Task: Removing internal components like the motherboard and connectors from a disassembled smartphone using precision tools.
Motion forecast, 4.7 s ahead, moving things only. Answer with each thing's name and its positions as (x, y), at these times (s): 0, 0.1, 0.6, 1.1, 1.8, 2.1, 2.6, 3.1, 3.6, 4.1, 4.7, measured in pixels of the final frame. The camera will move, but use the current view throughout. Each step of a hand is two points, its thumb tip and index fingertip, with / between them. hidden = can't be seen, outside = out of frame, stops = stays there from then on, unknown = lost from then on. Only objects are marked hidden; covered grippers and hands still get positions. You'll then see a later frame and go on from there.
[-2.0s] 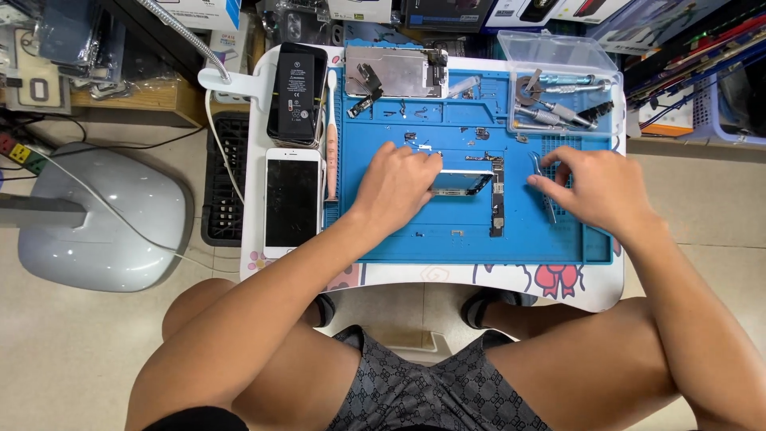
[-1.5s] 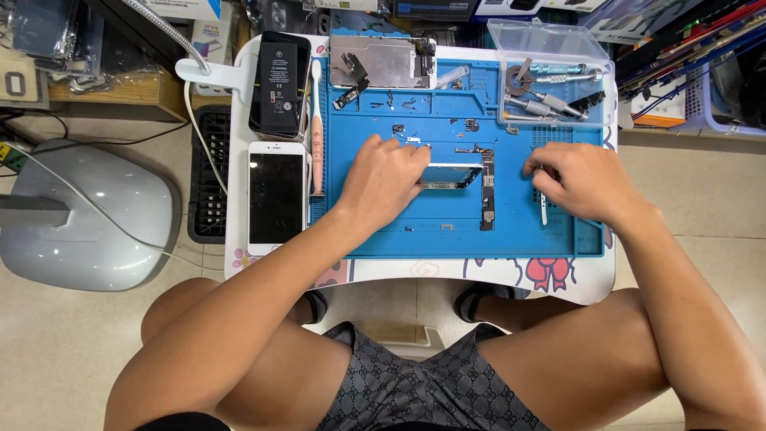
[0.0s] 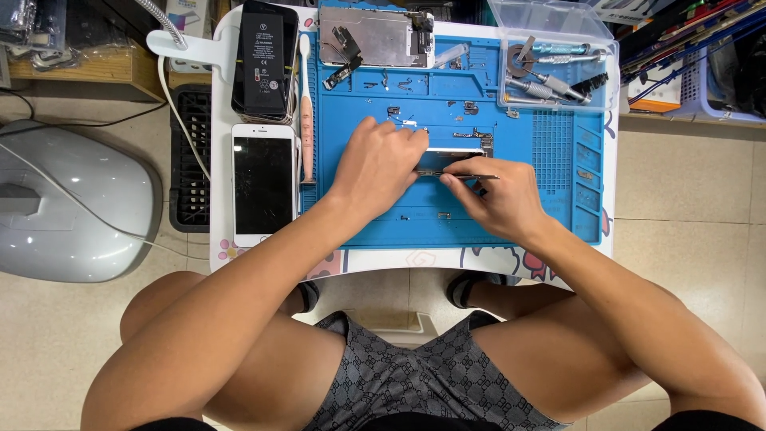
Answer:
metal tweezers: (464, 176) (463, 176) (460, 175) (457, 174) (459, 172) (459, 173) (458, 174) (458, 174) (455, 188) (463, 184) (463, 182)
left hand: (409, 169)/(418, 149) (409, 169)/(419, 149) (410, 169)/(420, 149) (411, 169)/(419, 149) (411, 168)/(420, 149) (411, 168)/(421, 147) (411, 167)/(421, 147) (410, 169)/(421, 148) (410, 168)/(420, 148) (418, 187)/(423, 145) (415, 189)/(424, 142)
right hand: (448, 176)/(447, 171) (448, 174)/(447, 170) (445, 172)/(445, 170) (442, 169)/(443, 169) (442, 170)/(444, 169) (442, 170)/(444, 168) (442, 171)/(442, 169) (444, 171)/(443, 169) (438, 188)/(436, 190) (441, 185)/(439, 186) (446, 189)/(445, 183)

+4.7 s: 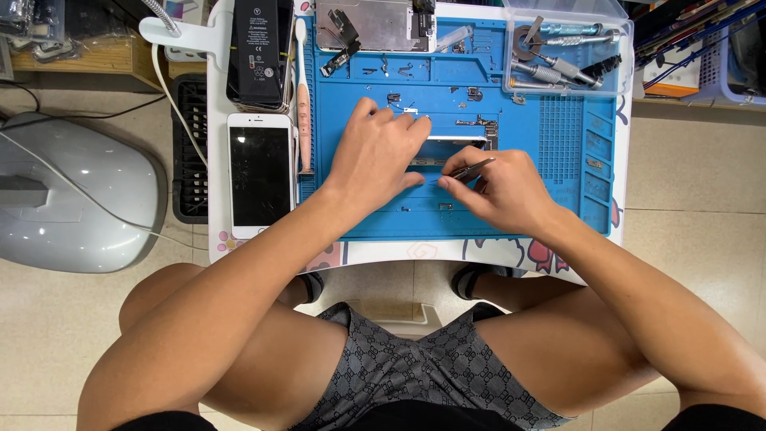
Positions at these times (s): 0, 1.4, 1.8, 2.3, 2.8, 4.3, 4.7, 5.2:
metal tweezers: (464, 172) (462, 175) (531, 78) (490, 48) (477, 55) (530, 89) (478, 165) (472, 162)
left hand: (415, 180)/(425, 131) (412, 174)/(425, 131) (414, 172)/(416, 132) (414, 174)/(417, 133) (414, 176)/(418, 130) (408, 166)/(425, 128) stops
right hand: (447, 179)/(445, 173) (438, 180)/(437, 178) (490, 76)/(489, 81) (458, 48)/(462, 57) (452, 52)/(458, 56) (495, 90)/(497, 89) (470, 165)/(470, 162) (462, 160)/(465, 158)

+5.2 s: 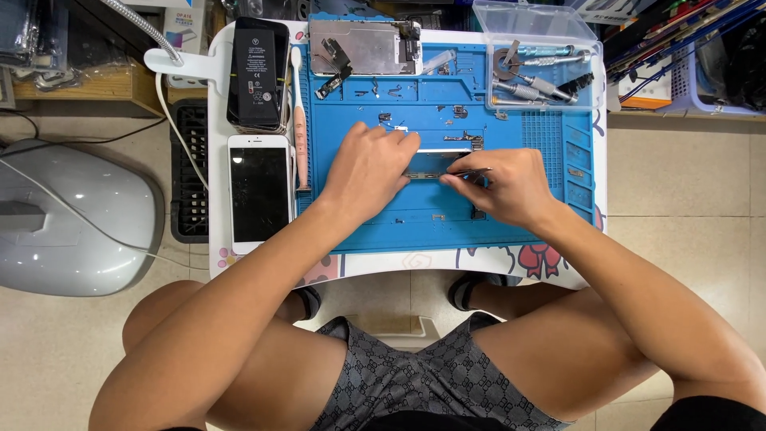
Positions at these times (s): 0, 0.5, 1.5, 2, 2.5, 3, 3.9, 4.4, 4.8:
metal tweezers: (461, 175) (461, 174) (483, 83) (468, 85) (473, 83) (541, 149) (543, 194) stops
left hand: (400, 177)/(414, 147) (398, 177)/(416, 142) (402, 176)/(403, 156) (402, 176)/(406, 151) (400, 173)/(405, 153) (376, 161)/(406, 151) (380, 161)/(408, 165) (403, 164)/(413, 166) (402, 167)/(417, 155)
right hand: (451, 173)/(454, 172) (449, 171)/(451, 173) (459, 82)/(464, 80) (452, 83)/(456, 82) (454, 82)/(461, 81) (522, 155)/(511, 138) (558, 201)/(538, 196) (554, 81)/(553, 75) (548, 91)/(549, 81)

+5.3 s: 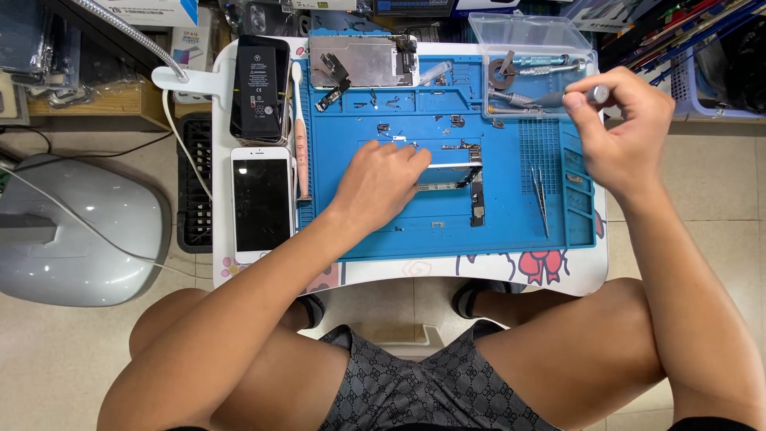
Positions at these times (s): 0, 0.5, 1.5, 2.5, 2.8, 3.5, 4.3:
open smartphone housing: (439, 177) (434, 178) (431, 177) (428, 178) (428, 178) stops
silver precision screwdriver: (592, 98) (460, 172) (450, 172) (450, 173) (446, 170) (433, 178) hidden
left hand: (405, 176)/(414, 167) (411, 184)/(426, 161) (410, 187)/(426, 160) (410, 187)/(427, 158) (410, 186)/(427, 158) (405, 186)/(414, 159) (405, 184)/(412, 168)
right hand: (570, 91)/(566, 96) (451, 166)/(452, 173) (440, 169)/(444, 170) (440, 171)/(444, 172) (436, 169)/(436, 160) (435, 157)/(425, 155) (429, 167)/(419, 150)

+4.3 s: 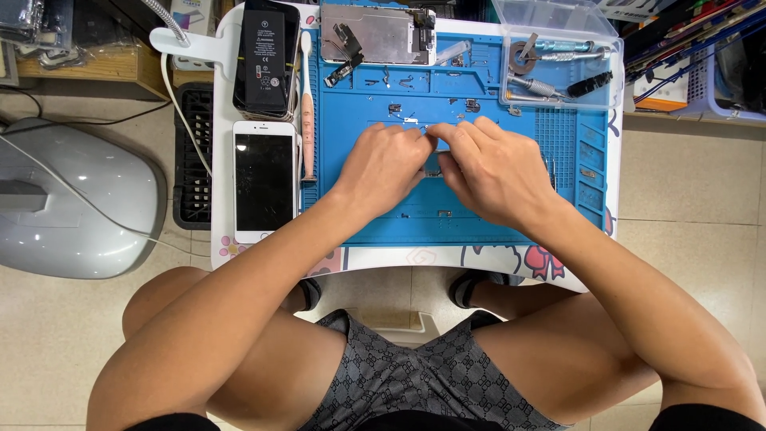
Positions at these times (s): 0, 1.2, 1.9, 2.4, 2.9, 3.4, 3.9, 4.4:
silver precision screwdriver: hidden (445, 164) (446, 165) (450, 168) (448, 175) (444, 178) stops
left hand: (415, 168)/(423, 151) (414, 168)/(428, 147) (414, 167)/(428, 151) (411, 167)/(431, 142) (412, 168)/(439, 134) (412, 169)/(434, 140) (414, 169)/(433, 144) (422, 183)/(431, 151)
right hand: (444, 151)/(435, 132) (451, 148)/(437, 134) (453, 153)/(441, 140) (459, 154)/(446, 140) (459, 163)/(444, 151) (453, 168)/(438, 157) stops

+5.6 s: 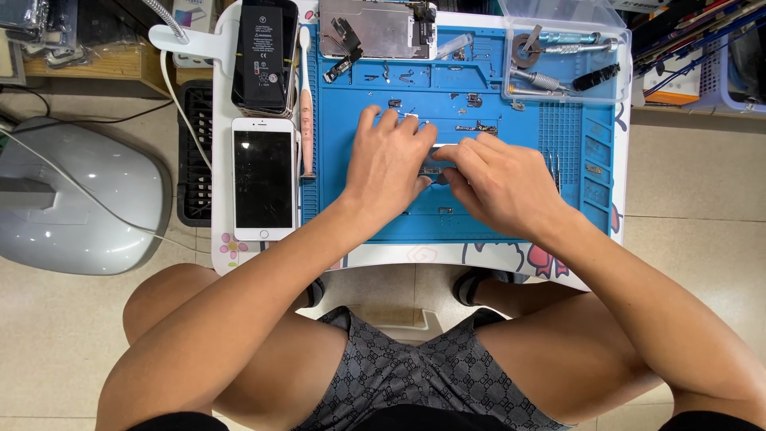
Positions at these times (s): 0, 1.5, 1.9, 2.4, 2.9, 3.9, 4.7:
silver precision screwdriver: (444, 178) (465, 169) (464, 170) (475, 159) (464, 154) (462, 156) (453, 154)
left hand: (424, 179)/(431, 137) (428, 179)/(433, 138) (427, 178)/(433, 138) (421, 170)/(432, 140) (415, 168)/(432, 141) (416, 168)/(434, 139) (403, 157)/(436, 131)
right hand: (451, 168)/(441, 156) (457, 169)/(461, 168) (455, 168)/(460, 167) (463, 157)/(466, 156) (452, 151)/(459, 152) (447, 152)/(454, 153) (444, 157)/(443, 141)

